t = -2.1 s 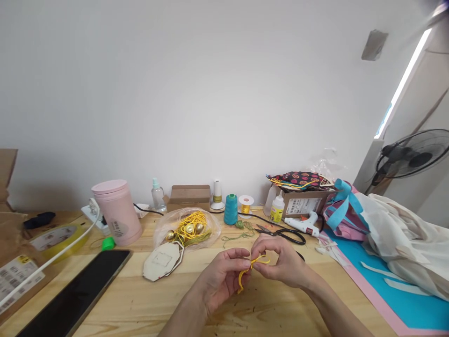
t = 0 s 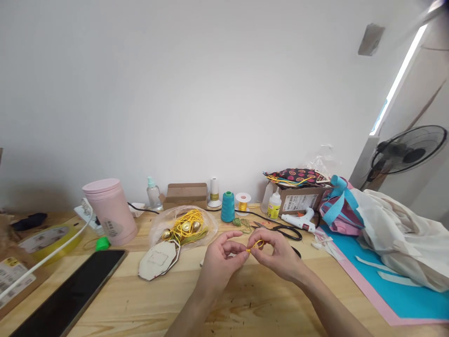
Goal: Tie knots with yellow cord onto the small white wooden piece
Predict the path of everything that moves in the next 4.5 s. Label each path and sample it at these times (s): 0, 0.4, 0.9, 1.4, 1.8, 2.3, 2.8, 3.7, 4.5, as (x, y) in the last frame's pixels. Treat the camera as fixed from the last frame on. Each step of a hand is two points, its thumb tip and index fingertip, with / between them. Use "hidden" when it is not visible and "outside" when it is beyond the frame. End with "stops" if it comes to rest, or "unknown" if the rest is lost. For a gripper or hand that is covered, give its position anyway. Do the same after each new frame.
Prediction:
short knotted yellow cord: (250, 250) (239, 260) (239, 259) (249, 258) (250, 255) (246, 252) (248, 254) (246, 248) (247, 258)
left hand: (250, 250)/(243, 234) (247, 258)/(250, 236) (251, 255)/(246, 236) (250, 260)/(250, 243) (251, 261)/(253, 246) (245, 252)/(242, 235) (248, 256)/(247, 241) (244, 250)/(239, 236) (247, 259)/(252, 246)
right hand: (254, 249)/(250, 250) (254, 255)/(248, 258) (257, 257)/(253, 259) (257, 258)/(254, 263) (257, 260)/(252, 268) (254, 251)/(248, 252) (251, 253)/(247, 255) (252, 249)/(251, 253) (252, 253)/(244, 257)

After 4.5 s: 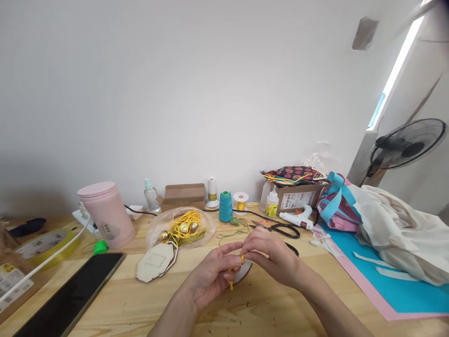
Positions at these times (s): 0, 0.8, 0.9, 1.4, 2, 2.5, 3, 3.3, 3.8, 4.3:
short knotted yellow cord: (243, 258) (239, 246) (238, 246) (237, 242) (238, 241) (238, 241) (240, 243) (239, 244) (227, 253) (231, 255)
left hand: (243, 259)/(248, 245) (236, 249)/(236, 234) (236, 248)/(236, 233) (235, 243)/(233, 229) (237, 242)/(232, 230) (235, 241)/(232, 230) (240, 246)/(234, 228) (237, 244)/(230, 227) (237, 246)/(235, 227) (239, 249)/(238, 227)
right hand: (247, 253)/(239, 257) (246, 244)/(244, 246) (245, 248)/(241, 249) (244, 245)/(240, 247) (242, 243)/(243, 250) (246, 240)/(243, 244) (241, 243)/(246, 253) (248, 234)/(247, 231) (243, 244)/(239, 250) (247, 249)/(244, 257)

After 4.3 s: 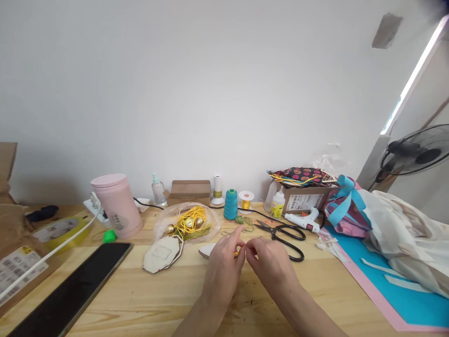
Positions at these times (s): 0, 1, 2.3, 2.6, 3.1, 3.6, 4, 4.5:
short knotted yellow cord: (237, 252) (245, 240) (246, 241) (247, 245) (249, 247) (244, 238) stops
left hand: (246, 246)/(245, 224) (243, 240)/(239, 229) (242, 240)/(239, 232) (244, 243)/(241, 242) (247, 245)/(244, 239) (242, 241)/(239, 236) (243, 241)/(243, 239) (245, 243)/(245, 238)
right hand: (252, 247)/(250, 255) (253, 241)/(249, 248) (249, 245)/(250, 234) (256, 245)/(244, 238) (252, 242)/(249, 248) (252, 238)/(247, 233) (250, 243)/(245, 243) (249, 243)/(246, 244)

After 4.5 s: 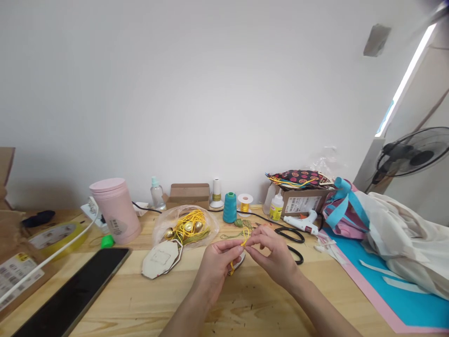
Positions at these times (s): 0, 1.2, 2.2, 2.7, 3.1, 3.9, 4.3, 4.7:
short knotted yellow cord: (243, 244) (244, 246) (246, 249) (245, 249) (237, 273) (245, 251) (249, 255) (251, 256)
left hand: (244, 247)/(245, 241) (247, 249)/(250, 251) (247, 251)/(249, 251) (247, 250)/(249, 251) (250, 253)/(248, 253) (247, 251)/(247, 252) (252, 255)/(251, 255) (253, 257)/(252, 258)
right hand: (249, 246)/(246, 247) (248, 245)/(248, 250) (250, 246)/(248, 249) (250, 249)/(247, 253) (252, 252)/(251, 255) (250, 249)/(248, 255) (250, 253)/(250, 256) (253, 256)/(252, 257)

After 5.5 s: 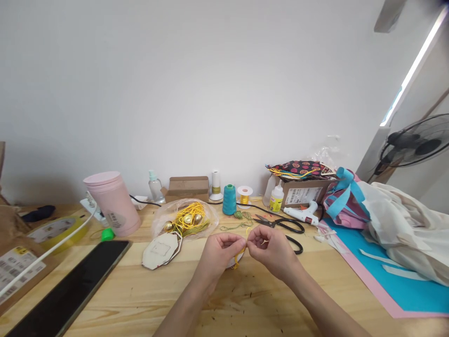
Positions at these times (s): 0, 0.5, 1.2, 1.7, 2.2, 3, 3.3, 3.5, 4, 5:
left hand: (246, 240)/(249, 245) (247, 240)/(246, 245) (245, 238)/(247, 238) (246, 240)/(245, 238) (247, 245)/(248, 245) (248, 244)/(247, 243) (245, 241)/(244, 238) (244, 241)/(244, 238) (247, 240)/(250, 236) (244, 238)/(245, 237)
right hand: (249, 243)/(249, 246) (248, 243)/(247, 246) (248, 240)/(247, 242) (249, 239)/(248, 238) (254, 244)/(249, 249) (252, 240)/(252, 243) (250, 233)/(252, 235) (246, 235)/(246, 230) (247, 233)/(248, 244) (251, 234)/(244, 235)

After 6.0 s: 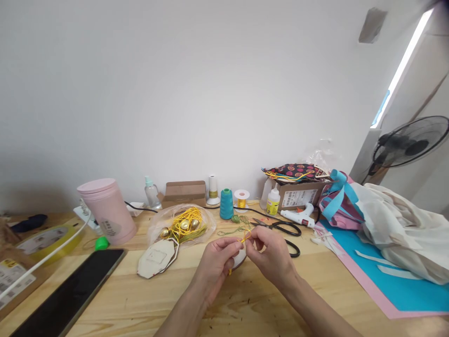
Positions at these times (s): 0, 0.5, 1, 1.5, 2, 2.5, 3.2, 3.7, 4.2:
left hand: (241, 242)/(244, 244) (241, 242)/(242, 244) (237, 240)/(239, 241) (241, 241)/(242, 238) (241, 243)/(242, 242) (242, 242)/(243, 239) (241, 241)/(241, 236) (239, 240)/(240, 236) (248, 246)/(247, 236)
right hand: (251, 240)/(249, 246) (251, 240)/(248, 244) (250, 238)/(242, 237) (247, 240)/(240, 242) (251, 239)/(247, 244) (249, 239)/(244, 244) (249, 238)/(244, 243) (251, 231)/(245, 228) (247, 233)/(243, 244)

